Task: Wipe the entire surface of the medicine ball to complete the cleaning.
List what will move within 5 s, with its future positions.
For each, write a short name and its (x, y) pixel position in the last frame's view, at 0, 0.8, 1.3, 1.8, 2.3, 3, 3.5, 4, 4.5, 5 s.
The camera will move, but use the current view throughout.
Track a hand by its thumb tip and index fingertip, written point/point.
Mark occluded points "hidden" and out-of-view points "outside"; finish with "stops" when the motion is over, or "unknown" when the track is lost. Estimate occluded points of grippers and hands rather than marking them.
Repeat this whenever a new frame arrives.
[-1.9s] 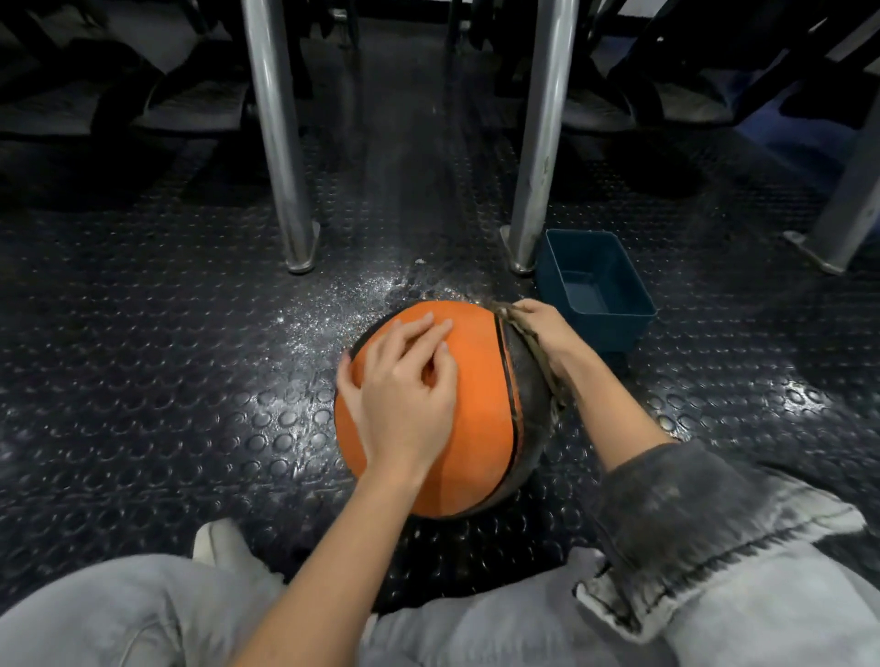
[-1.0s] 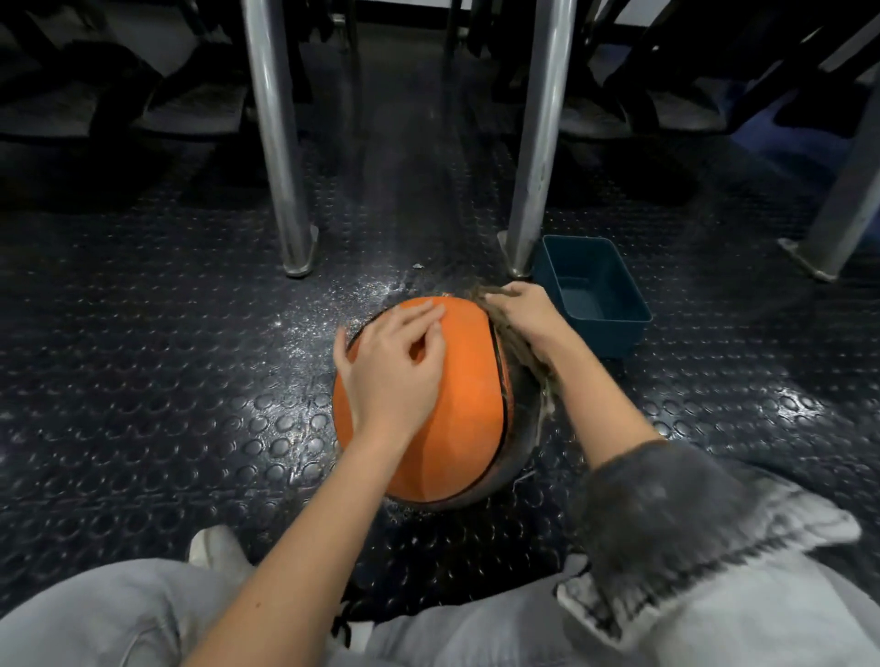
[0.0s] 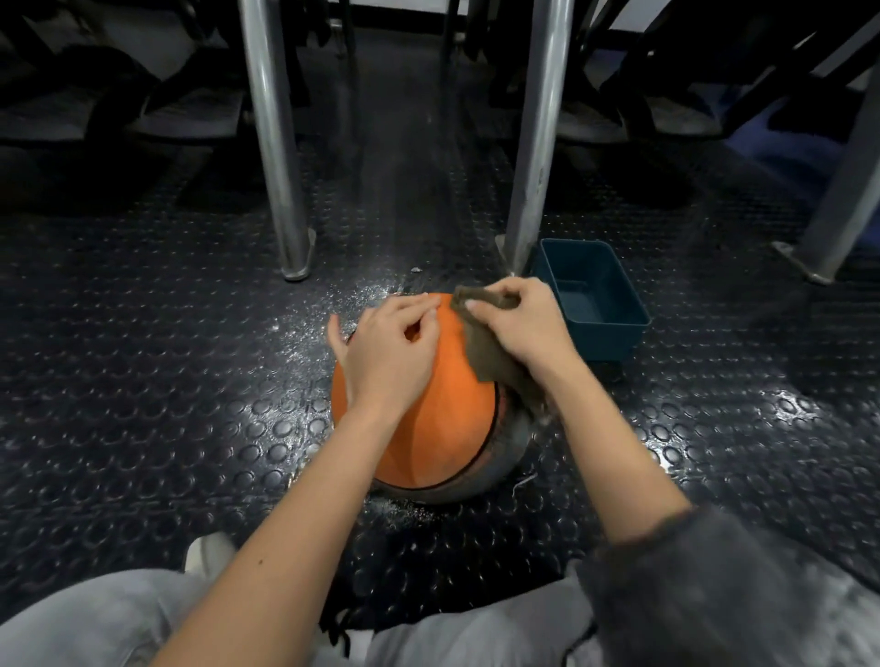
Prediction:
orange and black medicine ball: (433, 397) (440, 412) (440, 414) (428, 388) (439, 387) (438, 391) (438, 397) (434, 393) (442, 401) (432, 390)
olive green cloth: (490, 344) (527, 360) (534, 369) (466, 377) (510, 326) (521, 336) (524, 355) (510, 333) (534, 363) (486, 417)
left hand: (430, 301)/(445, 296) (443, 334)/(450, 319) (444, 333)/(452, 320) (431, 279)/(442, 294) (453, 278)/(460, 280) (448, 287)/(456, 288) (454, 297)/(462, 293) (495, 378)/(473, 283) (490, 414)/(482, 303) (501, 355)/(482, 280)
right hand: (461, 300)/(471, 303) (484, 302)/(491, 314) (494, 306)/(501, 317) (455, 362)/(460, 368) (505, 282)/(510, 286) (501, 286)/(505, 299) (522, 304)/(524, 320) (517, 322)/(514, 326) (504, 310)/(499, 321) (510, 382)/(507, 376)

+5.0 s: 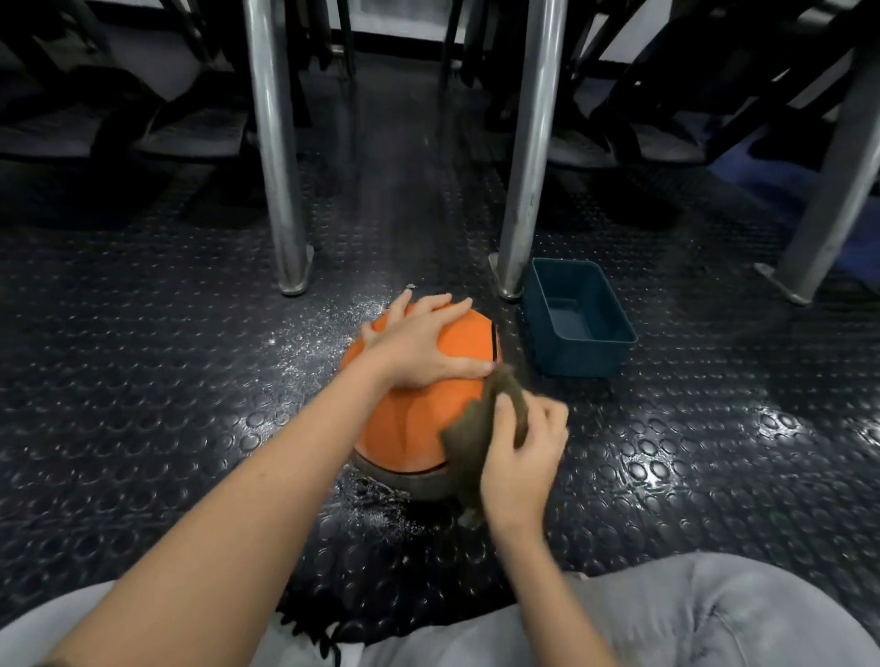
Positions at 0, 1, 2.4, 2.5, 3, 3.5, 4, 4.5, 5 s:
orange and black medicine ball: (426, 403) (447, 367) (448, 382) (451, 380) (454, 379) (453, 380) (452, 377) (458, 373) (436, 374)
olive green cloth: (478, 429) (516, 349) (503, 381) (486, 417) (482, 414) (511, 383) (541, 359) (443, 424) (515, 357)
left hand: (493, 369)/(475, 297) (484, 358)/(486, 293) (487, 395)/(453, 290) (482, 392)/(461, 292) (480, 381)/(460, 287) (494, 390)/(462, 290) (471, 308)/(474, 294) (471, 283)/(480, 276) (423, 301)/(401, 303)
right hand: (502, 395)/(498, 390) (529, 305)/(524, 293) (511, 338)/(496, 328) (495, 369)/(479, 360) (492, 373)/(479, 361) (525, 341)/(517, 328) (535, 309)/(532, 298) (460, 407)/(454, 396) (517, 310)/(515, 302)

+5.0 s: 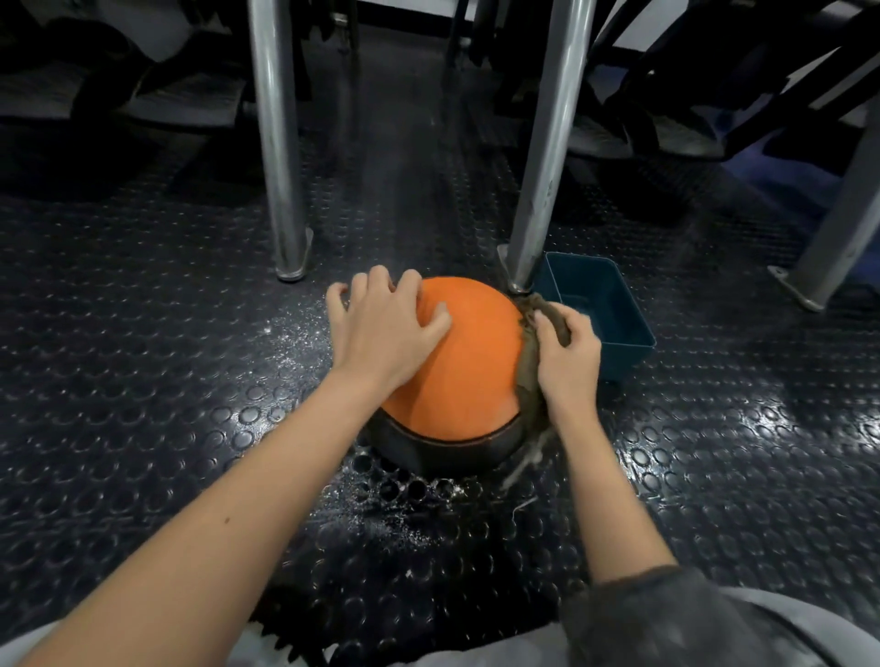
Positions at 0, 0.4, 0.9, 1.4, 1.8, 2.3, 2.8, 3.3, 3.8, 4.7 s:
orange and black medicine ball: (448, 378) (431, 380) (435, 381) (440, 386) (443, 384) (460, 382) (463, 394) (457, 399) (444, 400) (468, 413)
olive green cloth: (533, 362) (488, 401) (522, 373) (533, 342) (519, 393) (506, 436) (549, 349) (477, 468) (503, 370) (540, 381)
left hand: (438, 298)/(412, 299) (446, 279)/(458, 268) (470, 279)/(477, 272) (479, 292)/(489, 286) (487, 297)/(500, 292) (527, 296)/(538, 301) (533, 344)/(540, 335) (473, 298)/(466, 278) (457, 298)/(457, 285) (511, 330)/(510, 313)
right hand: (538, 312)/(536, 302) (514, 371)/(511, 363) (539, 341)/(537, 332) (538, 307)/(531, 304) (553, 348)/(549, 345) (557, 415)/(563, 408) (543, 307)/(534, 307) (509, 437)/(517, 428) (524, 340)/(524, 335) (560, 325)/(554, 325)

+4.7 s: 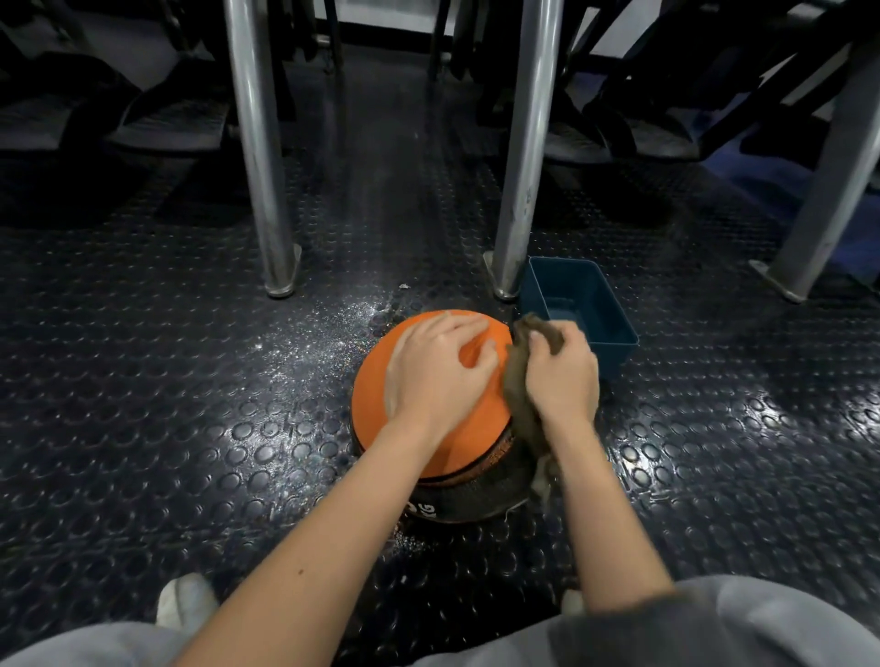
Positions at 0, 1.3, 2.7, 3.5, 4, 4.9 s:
olive green cloth: (523, 382) (543, 393) (538, 377) (559, 397) (546, 384) (543, 391)
left hand: (489, 335)/(489, 318) (481, 326)/(473, 304) (500, 338)/(487, 315) (521, 349)/(511, 330) (501, 346)/(492, 325) (490, 379)/(486, 358)
right hand: (538, 328)/(534, 327) (555, 347)/(549, 350) (542, 324)/(538, 331) (559, 346)/(550, 356) (544, 332)/(537, 336) (527, 330)/(519, 337)

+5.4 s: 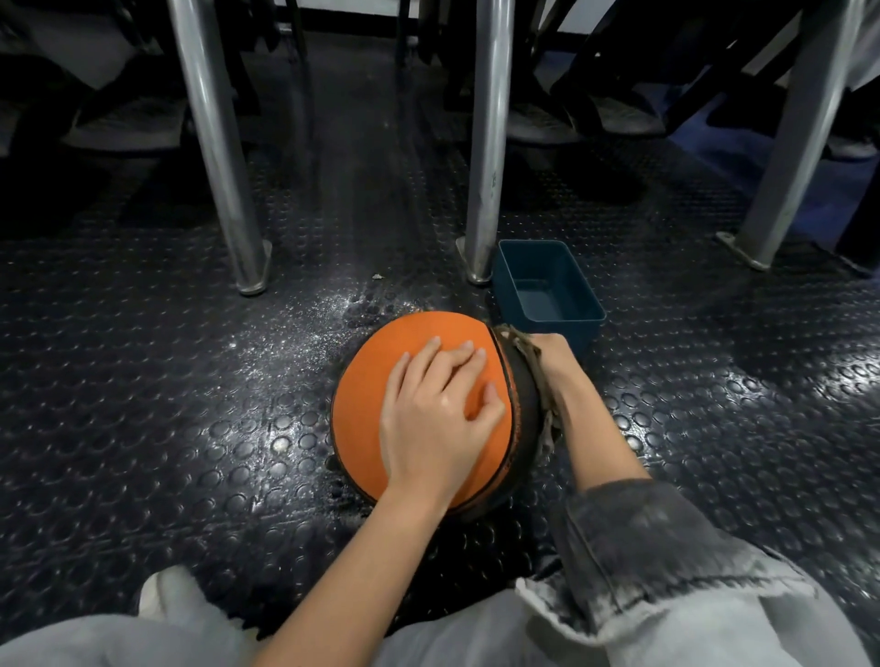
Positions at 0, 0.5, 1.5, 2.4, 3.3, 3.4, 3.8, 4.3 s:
orange and black medicine ball: (437, 417) (436, 403) (429, 372) (455, 372) (431, 368) (434, 369) (435, 372) (449, 362)
olive green cloth: (535, 380) (529, 367) (521, 361) (534, 395) (440, 354) (437, 356) (430, 316) (417, 385)
left hand: (481, 380)/(477, 354) (484, 353)/(470, 332) (469, 299)/(470, 277) (521, 311)/(518, 288) (468, 341)/(471, 310) (472, 350)/(474, 320) (404, 298)/(408, 268) (398, 375)/(386, 357)
right hand: (498, 336)/(494, 348) (505, 323)/(502, 339) (539, 340)/(531, 342) (566, 365)/(562, 364) (537, 275)/(505, 259) (493, 278)/(467, 266) (461, 276)/(460, 268) (434, 270)/(434, 262)

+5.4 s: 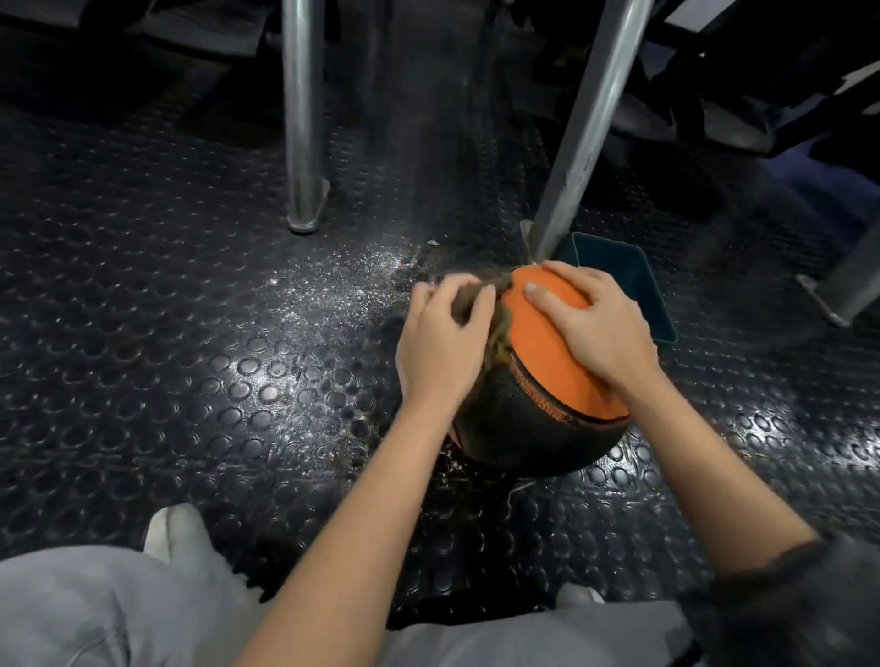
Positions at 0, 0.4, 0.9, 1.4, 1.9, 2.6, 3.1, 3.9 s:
orange and black medicine ball: (536, 371) (535, 367) (523, 368) (525, 367) (537, 376) (528, 375) (517, 371) (506, 391)
olive green cloth: (487, 314) (470, 318) (496, 377) (516, 412) (473, 284) (468, 299) (485, 400) (413, 322)
left hand: (492, 285)/(485, 281) (458, 281)/(448, 281) (491, 342)/(481, 340) (518, 381)/(509, 376) (466, 257)/(463, 260) (454, 246)/(450, 249) (464, 354)/(459, 359) (403, 278)/(411, 274)
right hand: (527, 276)/(541, 253) (540, 268)/(556, 252) (519, 268)/(537, 248) (523, 262)/(538, 246) (569, 284)/(578, 268) (522, 291)/(539, 262) (512, 280)/(528, 252) (527, 292)/(554, 260)

